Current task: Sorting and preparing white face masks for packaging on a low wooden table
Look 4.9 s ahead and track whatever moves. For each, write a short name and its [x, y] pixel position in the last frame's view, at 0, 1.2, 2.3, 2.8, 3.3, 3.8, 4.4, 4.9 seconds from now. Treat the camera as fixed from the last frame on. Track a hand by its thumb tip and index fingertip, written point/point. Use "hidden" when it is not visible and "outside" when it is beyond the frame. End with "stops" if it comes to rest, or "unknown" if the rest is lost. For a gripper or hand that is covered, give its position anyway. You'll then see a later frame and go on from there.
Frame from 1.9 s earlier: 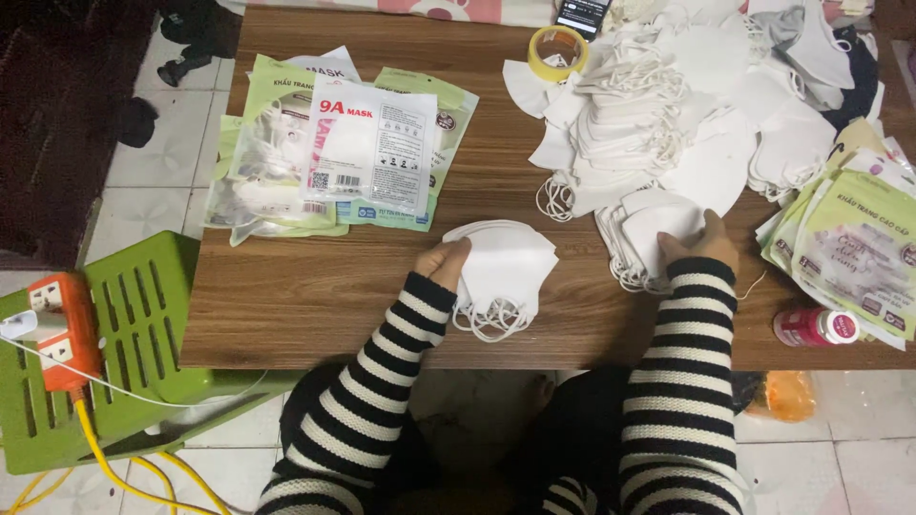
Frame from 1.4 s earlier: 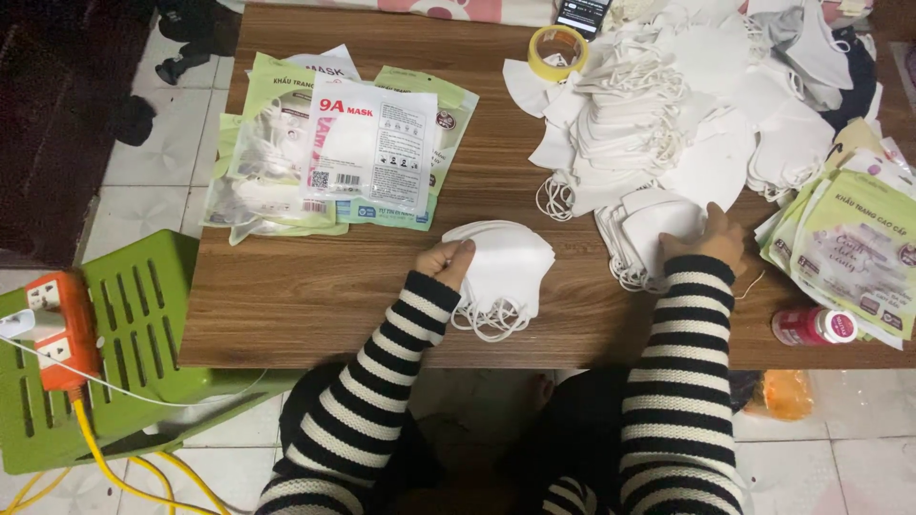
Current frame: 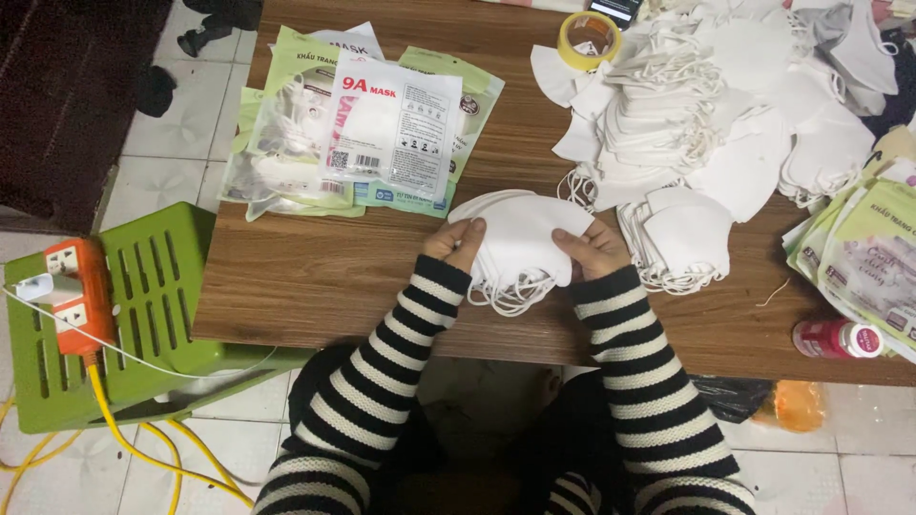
stack of white face masks: [508, 255] [522, 262] [505, 262] [499, 269] [507, 238] [503, 233] [482, 224] [507, 235]
white face mask: [687, 232] [668, 226] [563, 277] [546, 276] hidden hidden hidden hidden
left hand: [487, 221]/[489, 226] [494, 237]/[497, 240] [505, 242]/[509, 235] [507, 242]/[522, 246] [458, 205]/[460, 191] [449, 199]/[455, 186] [470, 197]/[475, 192] [492, 197]/[494, 190]
right hand: [557, 233]/[563, 216] [662, 235]/[676, 199] [575, 262]/[577, 246] [555, 255]/[562, 243] [570, 212]/[569, 219] [524, 245]/[539, 203] [636, 218]/[675, 165] [646, 220]/[665, 170]

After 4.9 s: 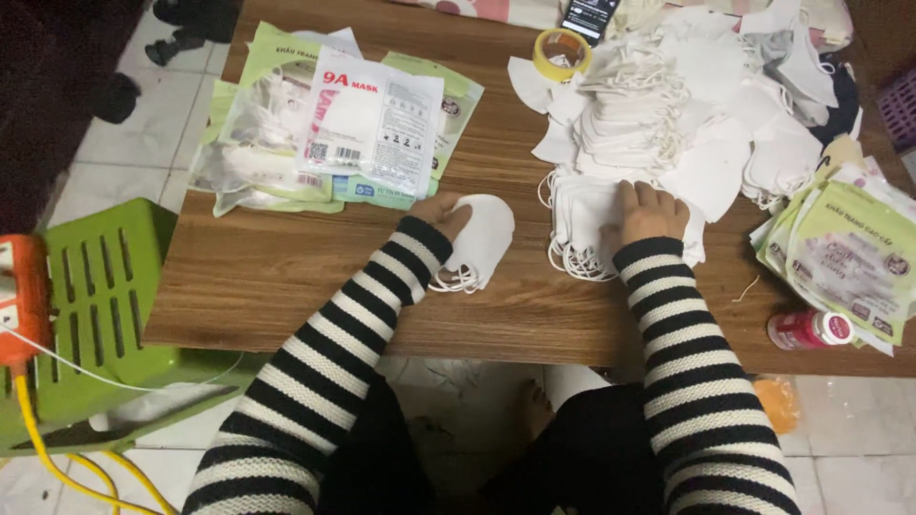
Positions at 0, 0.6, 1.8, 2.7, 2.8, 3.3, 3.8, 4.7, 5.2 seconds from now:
stack of white face masks: [479, 240] [487, 243] [487, 249] [490, 232] [487, 227] [486, 223] [487, 223] [485, 217] [492, 249]
white face mask: [593, 215] [598, 204] [505, 244] hidden hidden hidden hidden hidden hidden
white face mask: hidden hidden hidden hidden [571, 214] [571, 214] [579, 217] [551, 214] [502, 237]
left hand: [464, 203]/[466, 198] [483, 212]/[488, 206] [485, 208]/[489, 203] [464, 215]/[480, 209] [469, 212]/[481, 196] [480, 214]/[484, 206] [486, 209]/[474, 199] [489, 201]/[482, 201] [496, 220]/[488, 209]
right hand: [610, 229]/[624, 182] [613, 219]/[624, 188] [513, 227]/[523, 220] [539, 206]/[548, 192] [573, 206]/[586, 179] [594, 227]/[614, 182] [614, 201]/[619, 190] [586, 197]/[590, 191] [549, 205]/[556, 196]

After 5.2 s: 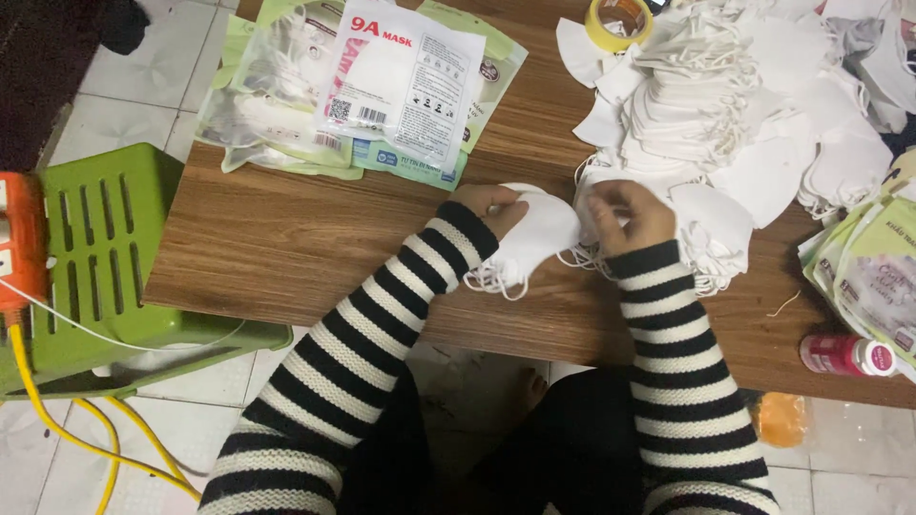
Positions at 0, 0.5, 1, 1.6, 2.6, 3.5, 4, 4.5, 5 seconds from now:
stack of white face masks: [518, 240] [523, 232] [519, 213] [513, 242] [522, 231] [522, 230] [524, 231] [523, 230] [512, 225]
white face mask: hidden [611, 212] [617, 193] [548, 242] hidden hidden hidden hidden hidden
left hand: [528, 209]/[517, 195] [521, 200]/[514, 195] [513, 186]/[503, 179] [526, 203]/[514, 195] [525, 202]/[511, 192] [523, 201]/[514, 193] [523, 204]/[513, 197] [524, 203]/[512, 196] [514, 197]/[503, 190]
right hand: [589, 199]/[598, 189] [615, 226]/[638, 184] [646, 181]/[656, 177] [563, 221]/[570, 215] [614, 221]/[645, 184] [624, 221]/[640, 202] [626, 214]/[637, 194] [630, 206]/[635, 188] [624, 196]/[635, 178]

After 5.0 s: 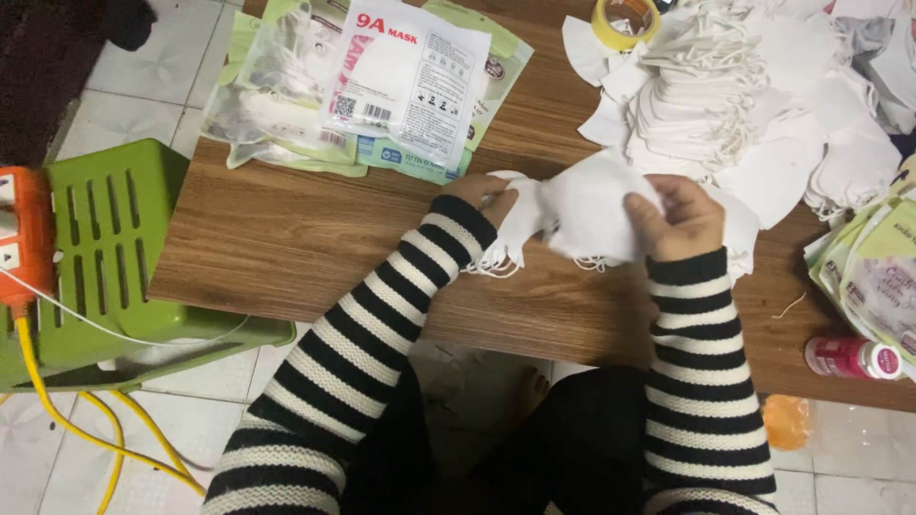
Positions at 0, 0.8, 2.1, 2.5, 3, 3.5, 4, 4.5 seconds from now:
stack of white face masks: [515, 222] [513, 246] [512, 244] [514, 250] [523, 242] [528, 240] [526, 238] [522, 222]
white face mask: [595, 209] [551, 246] hidden hidden hidden hidden hidden hidden
white face mask: hidden hidden [561, 215] [551, 252] [540, 236] hidden hidden hidden
left hand: [518, 194]/[507, 187] [528, 201]/[525, 199] [515, 182]/[518, 190] [521, 192]/[523, 202] [525, 204]/[521, 201] [529, 204]/[520, 200] [517, 206]/[509, 200] [514, 187]/[504, 182]
right hand: [629, 193]/[640, 175] [583, 225]/[579, 197] [610, 188]/[613, 180] [568, 217]/[572, 213] [603, 190]/[602, 188] [616, 220]/[649, 183] [635, 196]/[648, 180] [651, 193]/[649, 173]

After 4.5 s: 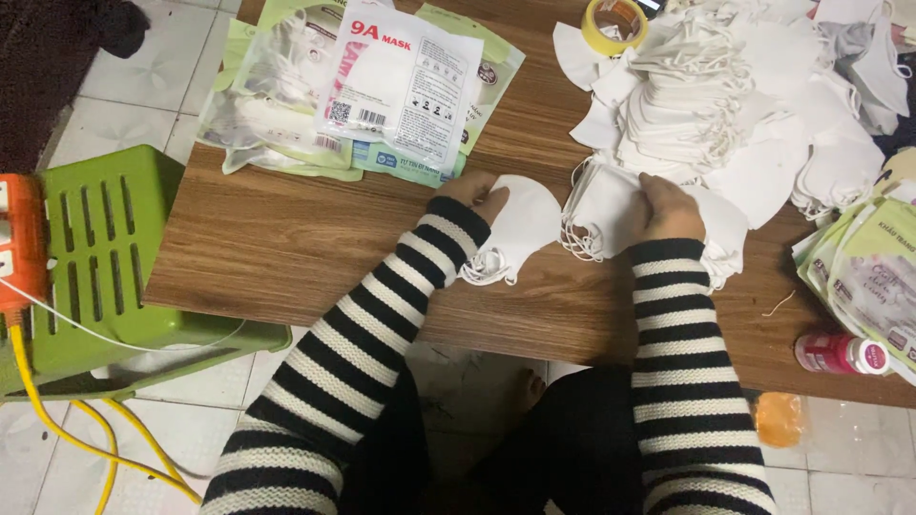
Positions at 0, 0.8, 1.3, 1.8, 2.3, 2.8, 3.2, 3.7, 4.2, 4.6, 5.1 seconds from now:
stack of white face masks: [518, 226] [517, 222] [510, 242] [519, 236] [518, 228] [517, 226] [501, 230] [509, 238] [522, 232] [511, 205] [502, 196]
white face mask: [610, 209] [623, 194] [541, 239] [536, 229] hidden hidden hidden hidden hidden hidden hidden
white face mask: hidden hidden hidden hidden [609, 208] [612, 200] [572, 212] [535, 229] [539, 224] hidden hidden
left hand: [510, 191]/[500, 186] [507, 178]/[494, 186] [520, 190]/[511, 190] [523, 194]/[513, 188] [511, 184]/[504, 182] [510, 190]/[502, 186] [512, 189]/[501, 184] [510, 187]/[508, 180] [531, 198]/[534, 156] [496, 189]/[504, 171] [498, 175]/[491, 154]
right hand: [644, 197]/[642, 178] [679, 179]/[680, 174] [569, 213]/[575, 203] [576, 198]/[580, 187] [636, 214]/[649, 202] [661, 191]/[663, 184] [616, 191]/[618, 184] [567, 212]/[570, 208] [568, 209]/[576, 205] [607, 196]/[623, 181] [629, 201]/[645, 190]

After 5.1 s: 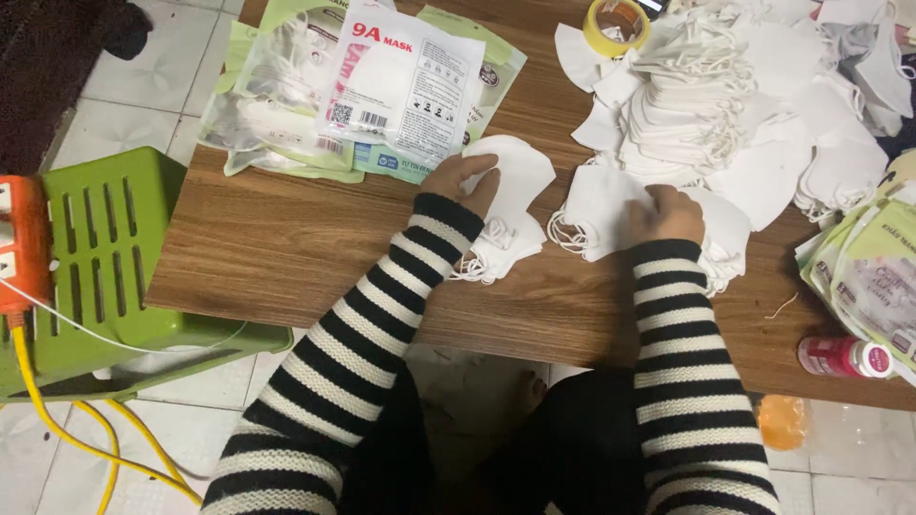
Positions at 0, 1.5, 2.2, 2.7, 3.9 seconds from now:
stack of white face masks: [507, 197] [520, 209] [509, 198] [509, 227] [511, 233]
white face mask: [604, 207] [537, 198] hidden hidden hidden
white face mask: hidden [619, 200] [624, 201] [563, 239] [562, 235]
left hand: [503, 176]/[496, 156] [504, 171]/[499, 163] [482, 157]/[482, 153] [503, 177]/[512, 173] [515, 188]/[513, 183]
right hand: [634, 203]/[651, 192] [647, 197]/[660, 188] [683, 207]/[687, 192] [609, 223]/[608, 204] [606, 208]/[607, 198]

